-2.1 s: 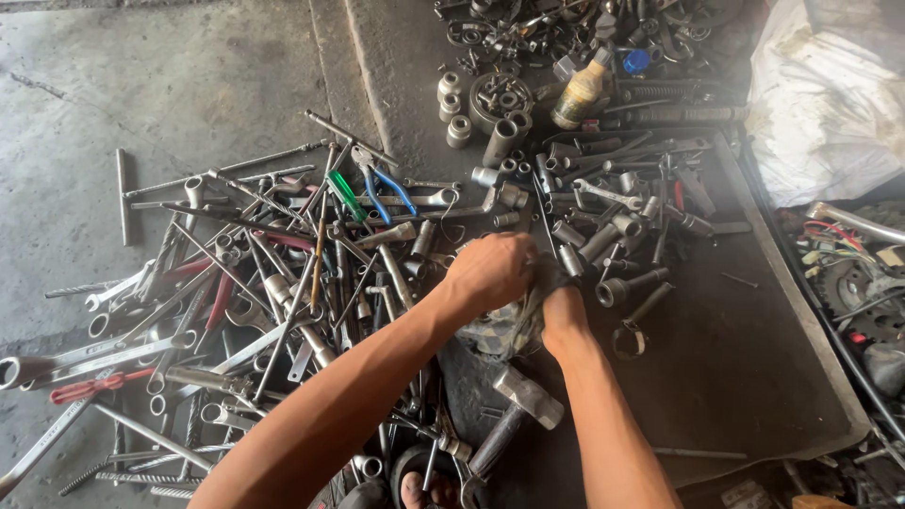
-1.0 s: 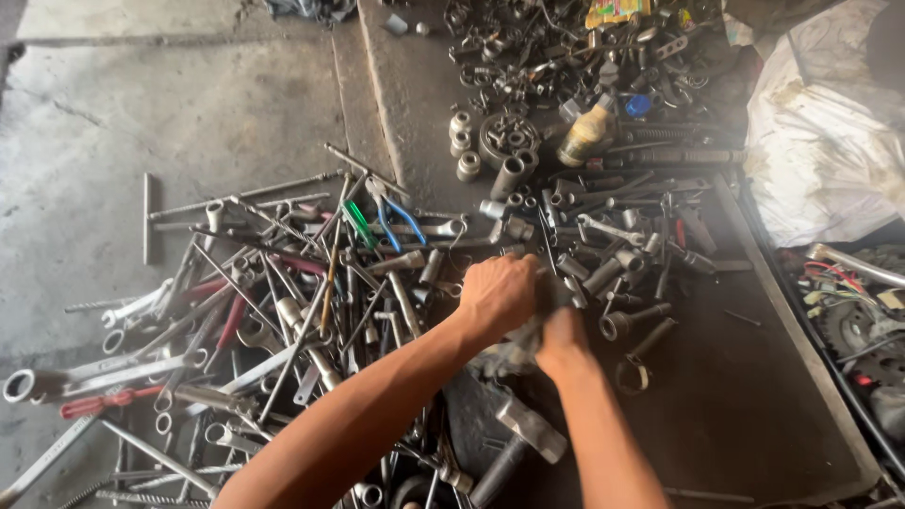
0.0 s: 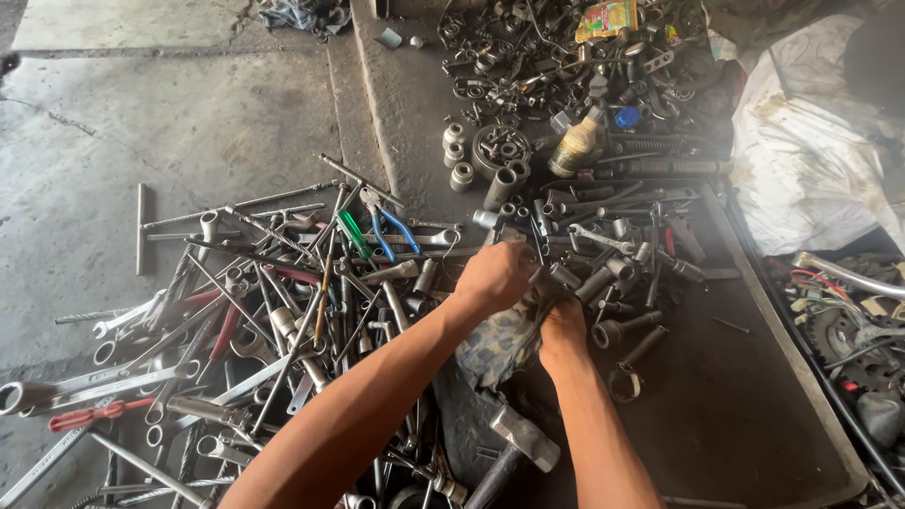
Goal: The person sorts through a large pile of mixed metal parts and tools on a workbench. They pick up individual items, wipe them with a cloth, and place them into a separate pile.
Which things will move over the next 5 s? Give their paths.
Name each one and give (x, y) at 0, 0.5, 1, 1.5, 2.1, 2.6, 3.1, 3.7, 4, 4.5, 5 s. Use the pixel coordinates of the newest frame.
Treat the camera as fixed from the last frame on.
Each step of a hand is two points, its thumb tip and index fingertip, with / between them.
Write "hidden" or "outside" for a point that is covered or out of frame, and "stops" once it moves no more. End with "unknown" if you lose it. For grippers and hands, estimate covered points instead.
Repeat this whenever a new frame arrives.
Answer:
checkered cloth rag: (503, 339) (505, 333) (501, 348) (568, 322) (671, 298) (624, 195) (587, 284) (607, 290) (606, 310) (601, 313) (593, 318)
left hand: (530, 265)/(531, 257) (529, 264)/(531, 264) (541, 292)/(538, 286) (511, 266)/(500, 254) (438, 289)/(440, 283) (578, 228)/(583, 207) (495, 242)/(480, 242) (448, 329)/(445, 320) (489, 322)/(498, 297) (445, 294)/(447, 277) (453, 290)/(451, 285)
right hand: (539, 276)/(533, 279) (549, 276)/(537, 281) (548, 286)/(542, 286) (628, 262)/(619, 262) (769, 292)/(729, 254) (609, 233)/(616, 197) (630, 244)/(636, 227) (617, 264)/(618, 252) (608, 286)/(608, 277) (601, 287)/(601, 283) (565, 309)/(579, 296)

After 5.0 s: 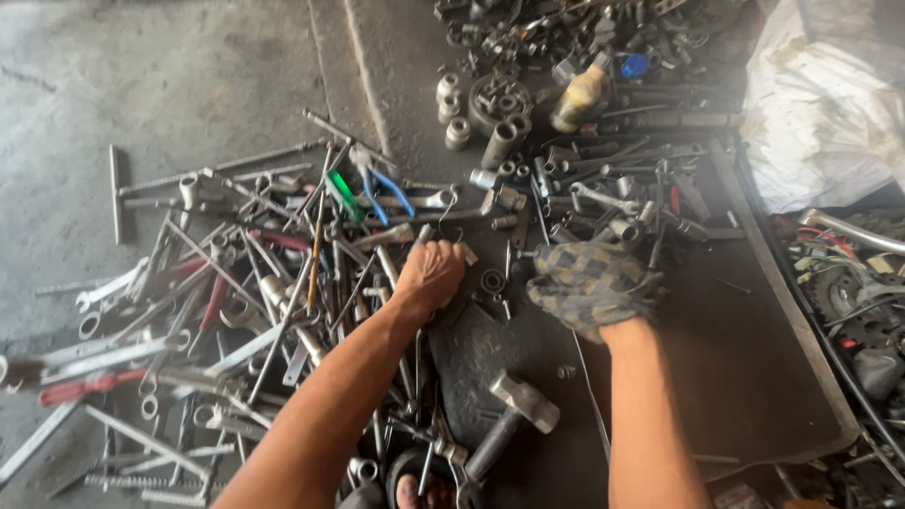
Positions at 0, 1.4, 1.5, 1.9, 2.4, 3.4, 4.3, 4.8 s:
checkered cloth rag: (594, 286) (595, 289) (592, 289) (586, 293) (567, 287) (552, 280) stops
deep steel socket: (426, 236) hidden hidden hidden (573, 236) hidden (544, 213) (549, 216)
left hand: (449, 257)/(446, 252) (451, 226)/(438, 228) (437, 219)/(428, 223) (426, 224)/(417, 220) (553, 236)/(551, 226) (550, 237)/(533, 254) (536, 214)/(523, 229) (554, 251)/(549, 215)
right hand: (565, 276)/(580, 263) (602, 254)/(593, 255) (601, 255)/(591, 255) (594, 256)/(577, 255) (578, 231)/(562, 236) (507, 263)/(523, 265) (544, 235)/(529, 229) (554, 230)/(540, 227)

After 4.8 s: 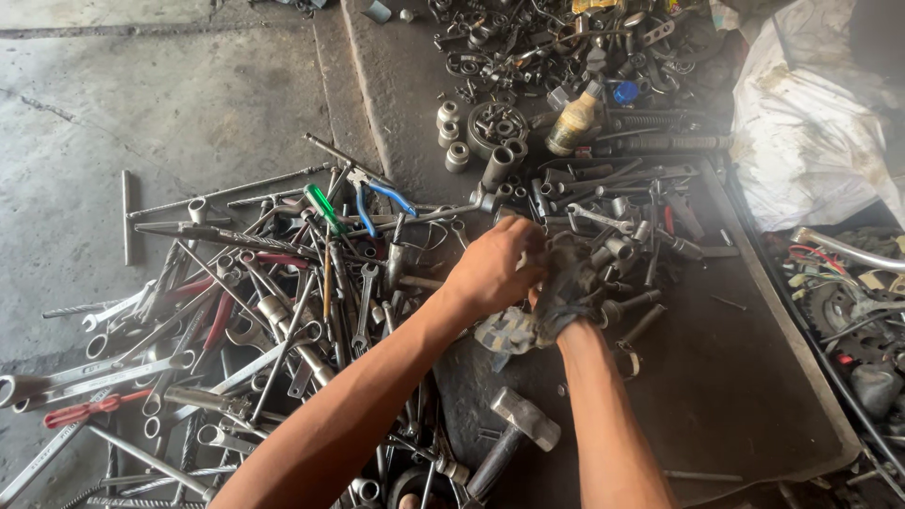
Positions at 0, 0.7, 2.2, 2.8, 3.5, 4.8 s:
checkered cloth rag: (554, 294) (551, 304) (623, 295) (620, 286) (621, 289) (541, 299)
left hand: (548, 270)/(542, 235) (544, 248)/(525, 238) (469, 252)/(463, 248) (466, 324)/(460, 321) (426, 396)/(428, 379) (539, 273)/(534, 274)
right hand: (550, 249)/(537, 246) (511, 263)/(517, 254) (668, 240)/(649, 248) (649, 238)/(636, 249) (644, 242)/(638, 254) (504, 291)/(516, 272)

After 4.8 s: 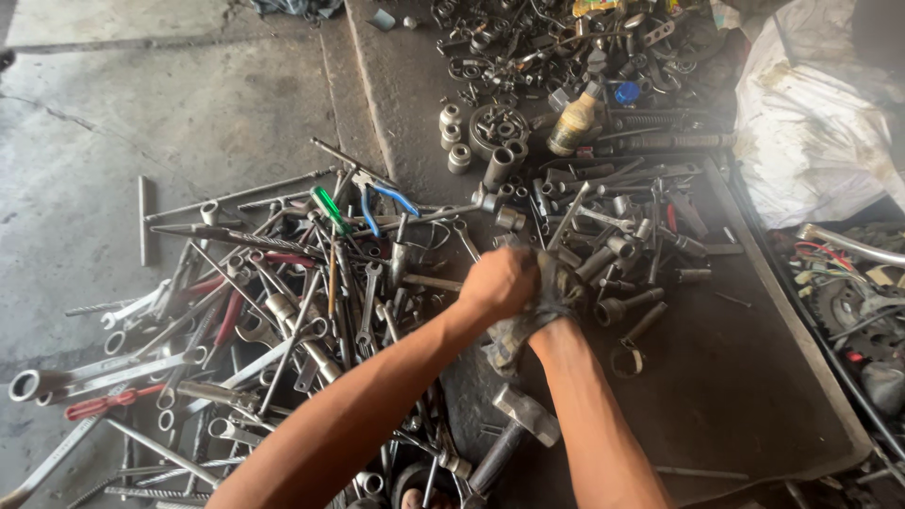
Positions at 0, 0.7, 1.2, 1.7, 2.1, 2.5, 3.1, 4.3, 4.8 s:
checkered cloth rag: (540, 300) (588, 255) (545, 276) (540, 318) (553, 324) (599, 305) (594, 309) (550, 279) (548, 293)
bent steel socket wrench: (568, 216) (555, 194) (545, 177) (528, 184) (568, 234) hidden hidden hidden hidden
small steel spanner: hidden hidden hidden hidden hidden hidden hidden (574, 209) (550, 261)
left hand: (535, 272)/(530, 273) (564, 291)/(548, 299) (556, 205)/(536, 208) (544, 191)/(538, 207) (563, 242)/(542, 262) (427, 220)/(422, 221) (428, 178)/(429, 184) (550, 243)/(542, 254) (536, 300)/(535, 303)
right hand: (503, 292)/(516, 274) (581, 190)/(585, 185) (529, 247)/(541, 232) (522, 274)/(523, 262) (555, 273)/(554, 268) (589, 279)/(604, 275) (554, 295)/(581, 283) (519, 269)/(535, 259) (524, 269)/(537, 261)

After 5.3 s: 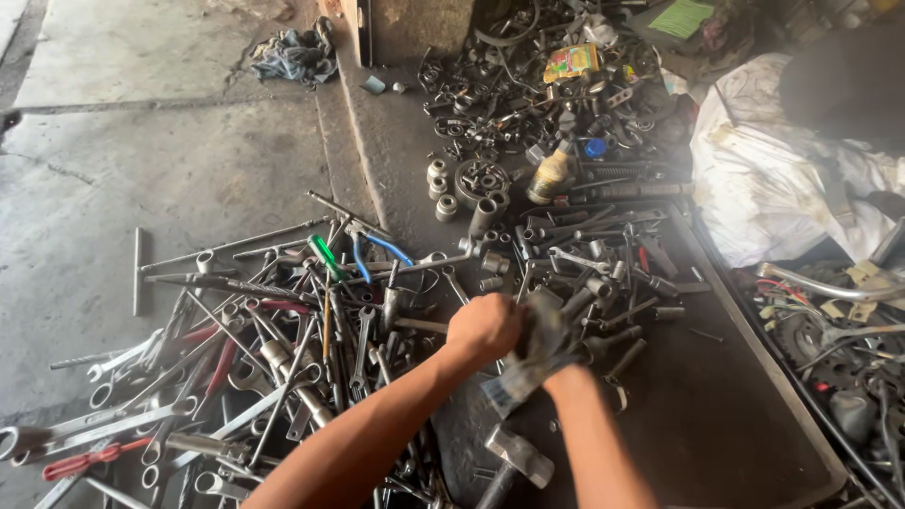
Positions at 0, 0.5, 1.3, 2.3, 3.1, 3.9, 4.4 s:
checkered cloth rag: (534, 351) (518, 359) (508, 365) (543, 368) (586, 339) (527, 353) (586, 239)
thin metal rod tool: hidden hidden hidden (532, 333) hidden (515, 310) (591, 186)
left hand: (518, 320)/(510, 328) (514, 287)/(499, 301) (496, 277)/(503, 286) (497, 319)/(521, 319) (419, 328)/(416, 327) (480, 321)/(479, 329) (447, 288)/(444, 292)
right hand: (510, 323)/(508, 321) (500, 326)/(503, 316) (491, 337)/(497, 321) (542, 327)/(531, 328) (583, 310)/(589, 316) (510, 326)/(514, 326) (558, 243)/(563, 237)

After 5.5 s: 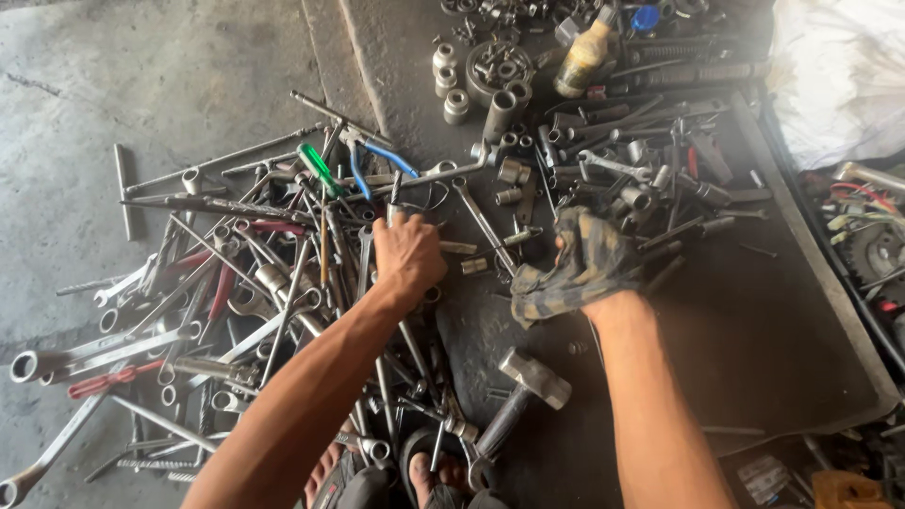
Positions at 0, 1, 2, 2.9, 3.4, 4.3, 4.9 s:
checkered cloth rag: (577, 269) (566, 247) (571, 241) (530, 284) (656, 251) (551, 271) (540, 242)
small green-handled screwdriver: hidden (569, 181) (558, 186) (506, 245) (591, 243) (748, 238) (748, 238)
left hand: (431, 257)/(422, 248) (535, 236)/(532, 216) (542, 218)/(522, 228) (509, 218)/(497, 225) (429, 217)/(412, 206) (492, 192)/(476, 181) (516, 233)/(502, 222)
right hand: (557, 246)/(567, 244) (530, 222)/(541, 218) (545, 202)/(553, 201) (526, 243)/(512, 252) (712, 201)/(697, 207) (541, 239)/(544, 242) (503, 203)/(512, 200)

